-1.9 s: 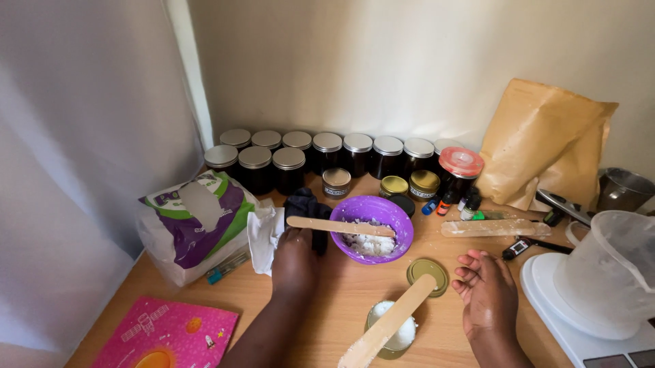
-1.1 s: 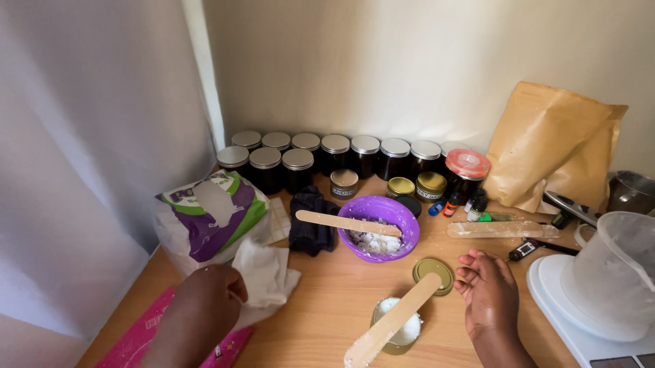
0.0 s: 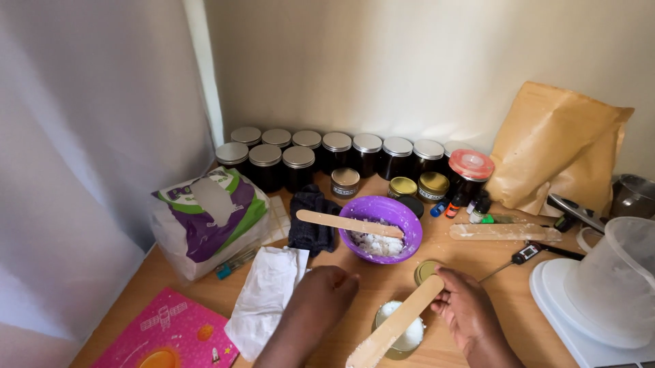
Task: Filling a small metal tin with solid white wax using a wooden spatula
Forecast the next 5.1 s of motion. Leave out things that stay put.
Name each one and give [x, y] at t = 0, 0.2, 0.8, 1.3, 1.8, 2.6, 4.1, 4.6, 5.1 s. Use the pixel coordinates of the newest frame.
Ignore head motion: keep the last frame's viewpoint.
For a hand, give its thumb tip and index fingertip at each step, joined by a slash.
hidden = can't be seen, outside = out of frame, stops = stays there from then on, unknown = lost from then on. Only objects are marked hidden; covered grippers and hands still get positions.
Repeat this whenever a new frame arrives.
wooden spatula: [396, 322] [392, 325] [460, 275] [464, 281] [461, 285] [458, 296] [452, 292] [469, 291] [456, 291]
left hand: [356, 278]/[335, 299] [357, 293]/[374, 275] [413, 353]/[417, 294] [412, 343]/[418, 321] [396, 339]/[411, 271] [411, 364]/[403, 278] [405, 361]/[393, 273] [406, 362]/[394, 274] [404, 360]/[396, 278]
right hand: [439, 269]/[433, 266] [429, 275]/[429, 272] [514, 219]/[502, 220] [541, 250]/[520, 251] [545, 272]/[529, 267] [523, 301]/[493, 287] [520, 236]/[495, 251] [541, 278]/[506, 277] [516, 272]/[484, 280]

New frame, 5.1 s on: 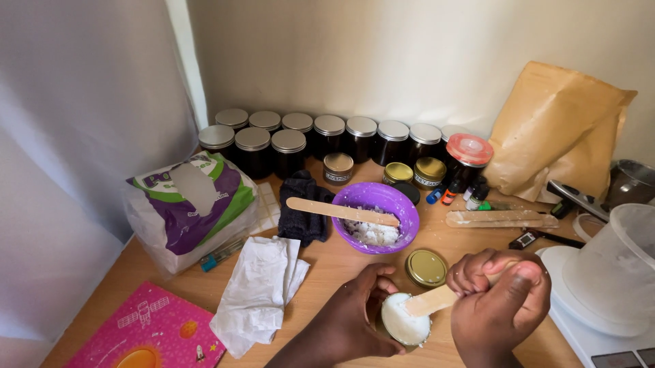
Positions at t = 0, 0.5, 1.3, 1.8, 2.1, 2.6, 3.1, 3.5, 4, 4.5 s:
wooden spatula: [466, 287] [464, 278] [484, 286] [467, 295] [467, 291] [463, 281] [460, 276] [454, 276] [445, 286] [482, 283]
left hand: [404, 356]/[395, 270] [402, 355]/[394, 270] [412, 366]/[389, 260] [405, 357]/[397, 273] [407, 359]/[398, 274] [408, 362]/[396, 272] [407, 364]/[397, 273] [408, 365]/[398, 272] [405, 363]/[398, 273] [391, 347]/[394, 268]
right hand: [531, 265]/[493, 273] [523, 238]/[506, 253] [576, 259]/[525, 268] [539, 279]/[498, 283] [540, 265]/[502, 277] [546, 245]/[506, 257] [536, 232]/[500, 251] [519, 229]/[494, 244] [486, 245]/[484, 248] [583, 247]/[529, 262]

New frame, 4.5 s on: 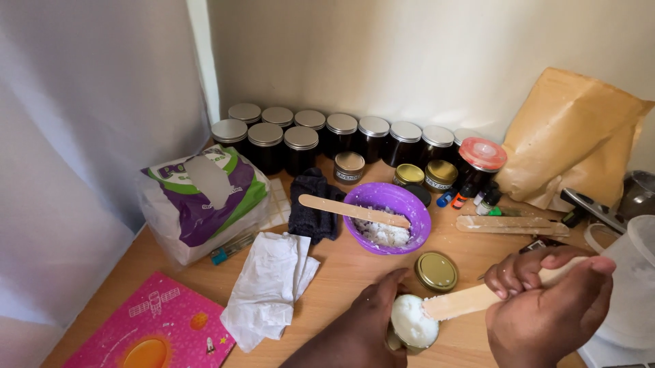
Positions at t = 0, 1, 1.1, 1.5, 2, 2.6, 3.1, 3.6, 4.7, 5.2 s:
wooden spatula: [501, 290] [477, 289] [477, 288] [473, 286] [471, 277] [465, 278] [491, 292] stops
left hand: [402, 350]/[405, 270] [416, 361]/[410, 284] [416, 361]/[410, 284] [413, 361]/[411, 285] [414, 361]/[410, 283] [414, 361]/[414, 278] [414, 351]/[412, 265] [418, 365]/[405, 257] [408, 348]/[396, 247] [417, 346]/[406, 246]
right hand: [612, 259]/[551, 271] [560, 269]/[518, 273] [566, 268]/[517, 271] [551, 261]/[511, 270] [556, 246]/[510, 256] [529, 227]/[503, 246] [585, 270]/[531, 275] [595, 279]/[533, 279] [587, 273]/[530, 279] [590, 278]/[531, 280]

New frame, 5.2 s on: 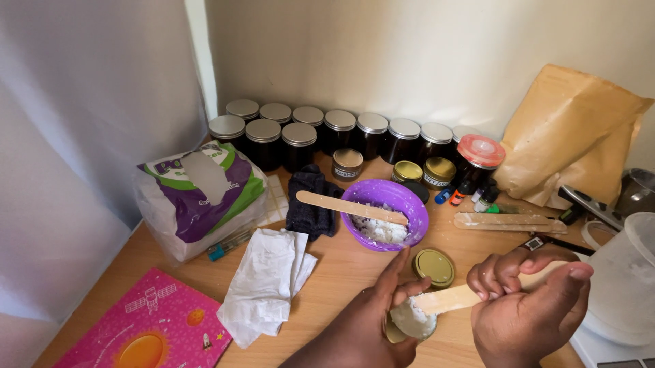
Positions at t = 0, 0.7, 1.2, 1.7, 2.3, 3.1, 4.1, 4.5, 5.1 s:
wooden spatula: [490, 289] [475, 299] [474, 294] [473, 296] [477, 294] [481, 292] [487, 292] [474, 298] [469, 282]
left hand: [415, 340]/[405, 241] [411, 351]/[406, 247] [385, 241]/[399, 239] [413, 341]/[402, 244] [401, 341]/[388, 238] [438, 346]/[410, 251] [419, 360]/[398, 258] [420, 357]/[398, 262] [419, 357]/[400, 266]
right hand: [588, 271]/[529, 275] [555, 297]/[501, 292] [558, 279]/[502, 282] [546, 287]/[493, 285] [562, 284]/[507, 282] [574, 282]/[517, 279] [569, 266]/[519, 275] [545, 285]/[498, 287] [553, 246]/[511, 258]

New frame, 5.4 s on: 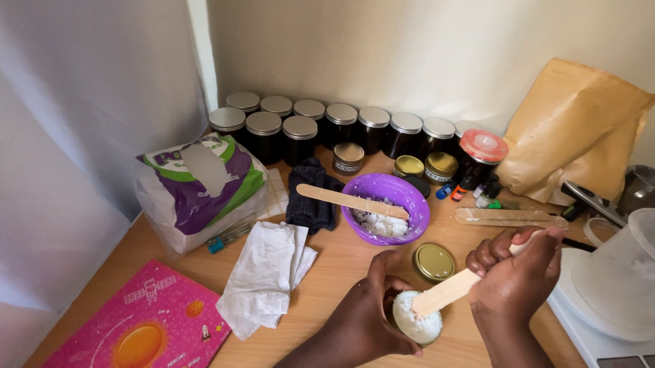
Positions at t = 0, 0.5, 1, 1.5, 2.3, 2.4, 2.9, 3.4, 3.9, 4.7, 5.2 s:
wooden spatula: [475, 274] [498, 290] [488, 294] [481, 287] [486, 276] [480, 275] [474, 270] [488, 275] [493, 288] [480, 275] [479, 272]
left hand: [422, 355]/[400, 254] [425, 341]/[406, 244] [419, 352]/[406, 249] [419, 355]/[406, 253] [419, 353]/[396, 246] [420, 354]/[394, 246] [420, 352]/[394, 243] [419, 358]/[396, 249] [416, 345]/[400, 251] stops
right hand: [554, 229]/[520, 246] [597, 279]/[540, 279] [571, 293]/[520, 288] [566, 282]/[515, 279] [579, 259]/[523, 264] [569, 258]/[518, 262] [555, 225]/[512, 243] [582, 238]/[530, 255] [585, 284]/[524, 278] [565, 265]/[516, 264] [571, 249]/[519, 255]

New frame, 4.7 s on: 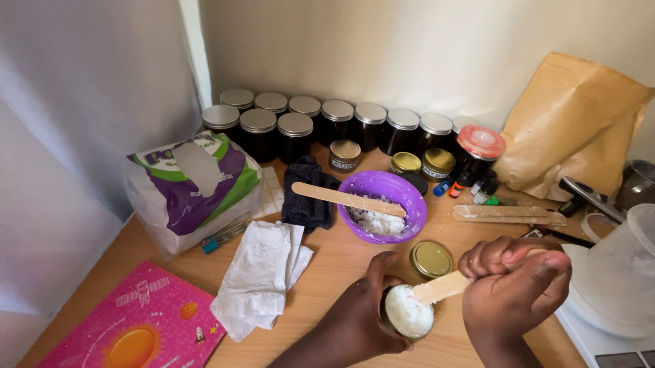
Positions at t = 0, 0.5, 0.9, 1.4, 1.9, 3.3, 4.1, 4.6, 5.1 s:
wooden spatula: [477, 275] [476, 272] [468, 268] [469, 270] [484, 289] [470, 276] [472, 268] [471, 264] [462, 265]
left hand: [413, 349]/[398, 255] [412, 348]/[397, 251] [412, 349]/[395, 249] [402, 341]/[393, 243] [414, 343]/[398, 256] [400, 344]/[397, 254] [403, 341]/[397, 252] stops
right hand: [563, 265]/[514, 262] [570, 248]/[517, 253] [549, 224]/[507, 242] [547, 223]/[509, 243] [578, 290]/[519, 280] [556, 273]/[503, 265] [560, 252]/[510, 253] [564, 234]/[512, 244] [529, 219]/[502, 237]

